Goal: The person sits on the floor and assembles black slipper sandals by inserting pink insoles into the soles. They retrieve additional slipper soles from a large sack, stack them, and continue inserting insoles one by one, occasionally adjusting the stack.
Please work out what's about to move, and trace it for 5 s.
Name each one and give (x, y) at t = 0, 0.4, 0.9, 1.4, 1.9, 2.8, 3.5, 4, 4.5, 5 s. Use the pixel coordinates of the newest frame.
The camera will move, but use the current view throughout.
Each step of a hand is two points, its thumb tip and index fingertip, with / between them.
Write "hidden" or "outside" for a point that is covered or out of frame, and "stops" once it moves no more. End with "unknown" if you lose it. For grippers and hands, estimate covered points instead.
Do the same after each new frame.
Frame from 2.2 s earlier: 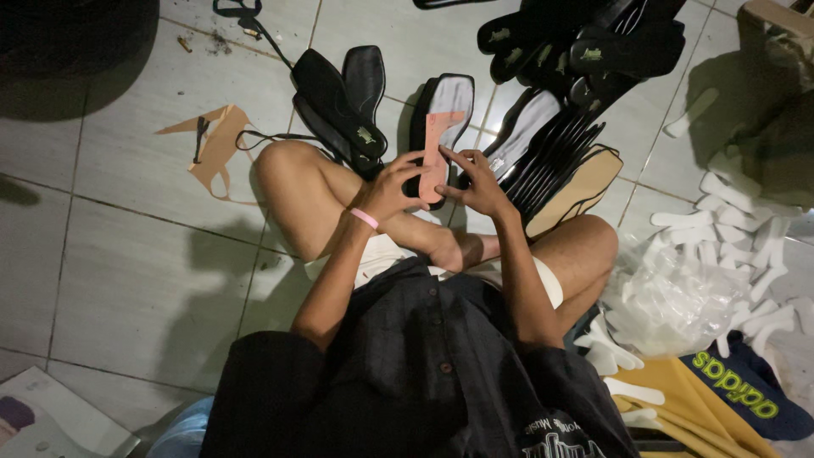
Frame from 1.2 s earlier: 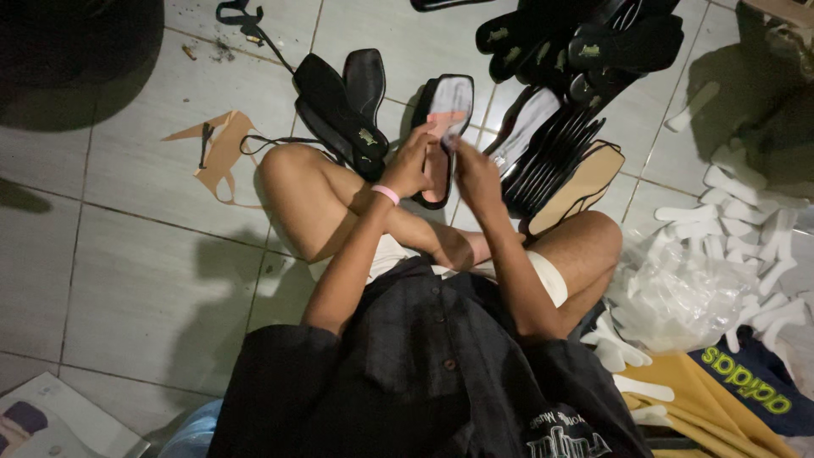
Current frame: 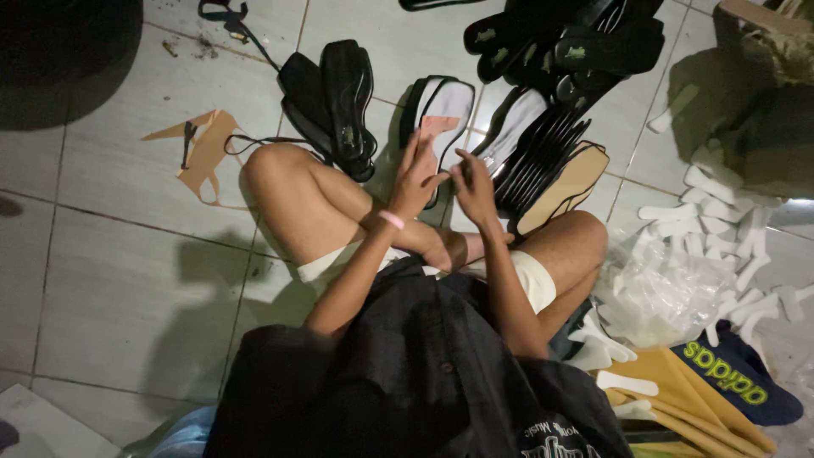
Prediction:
black sandal sole with grey underside: (443, 132) (443, 132) (443, 132) (443, 132) (443, 132) (431, 133) (334, 105) stops
left hand: (445, 172)/(431, 129) (426, 192)/(420, 151) (408, 205)/(420, 160) (410, 208)/(417, 164) (416, 184)/(431, 133) (437, 160)/(421, 125) (444, 163)/(426, 128) (411, 208)/(420, 165) (408, 209)/(418, 170) (418, 191)/(419, 163)
right hand: (451, 164)/(457, 145) (432, 171)/(438, 143) (428, 196)/(433, 156) (426, 198)/(429, 155) (478, 137)/(470, 136) (496, 159)/(487, 154) (459, 174)/(456, 153) (422, 196)/(429, 151) (420, 199)/(426, 156) (429, 177)/(439, 147)

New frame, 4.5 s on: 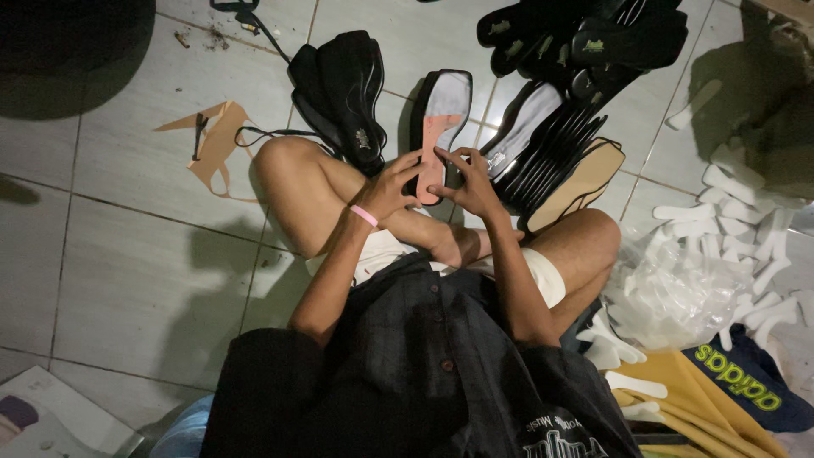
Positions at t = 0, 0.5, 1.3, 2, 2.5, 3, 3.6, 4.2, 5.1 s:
pink insole-shaped template: (432, 156) (432, 157) (432, 155) (357, 113) (431, 155) (428, 156) (427, 156) (430, 157) (417, 139)
black sandal sole with grey underside: (443, 130) (443, 130) (443, 130) (368, 84) (375, 87) stops
left hand: (417, 204)/(428, 165) (427, 187)/(429, 157) (427, 181)/(443, 124) (395, 130)/(371, 98) (429, 197)/(427, 146) (418, 204)/(426, 161) (423, 191)/(427, 142) (425, 192)/(435, 122) (430, 153)/(409, 124)
right hand: (429, 194)/(436, 151) (439, 172)/(450, 142) (449, 167)/(443, 150) (514, 158)/(504, 153) (430, 192)/(435, 146) (426, 198)/(430, 150) (424, 190)/(433, 144) (469, 141)/(463, 132) (509, 156)/(500, 152)

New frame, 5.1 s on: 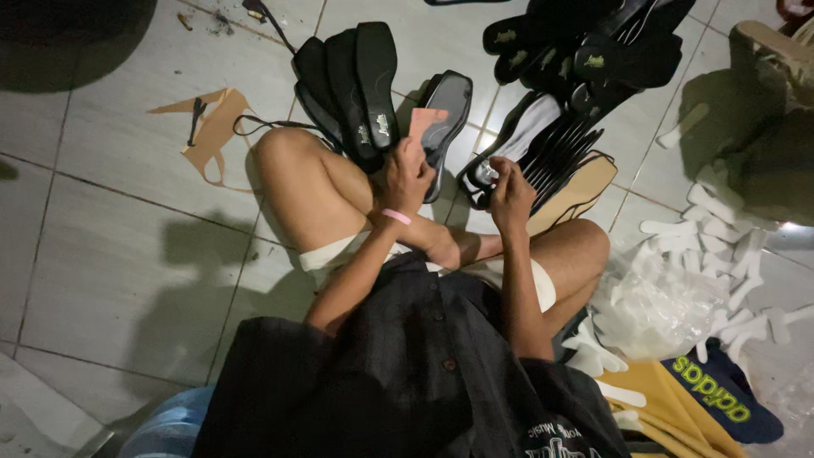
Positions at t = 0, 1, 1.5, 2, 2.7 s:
pink insole-shaped template: (417, 140) (425, 153) stops
black sandal sole with grey underside: (439, 130) (373, 98) stops
left hand: (429, 155)/(410, 124) (410, 198)/(423, 154) (413, 194)/(424, 160) (418, 183)/(440, 122) (427, 178)/(440, 118)
right hand: (506, 163)/(497, 158) (418, 188)/(430, 139) (416, 191)/(426, 141) (483, 130)/(477, 128) (452, 171)/(443, 155)

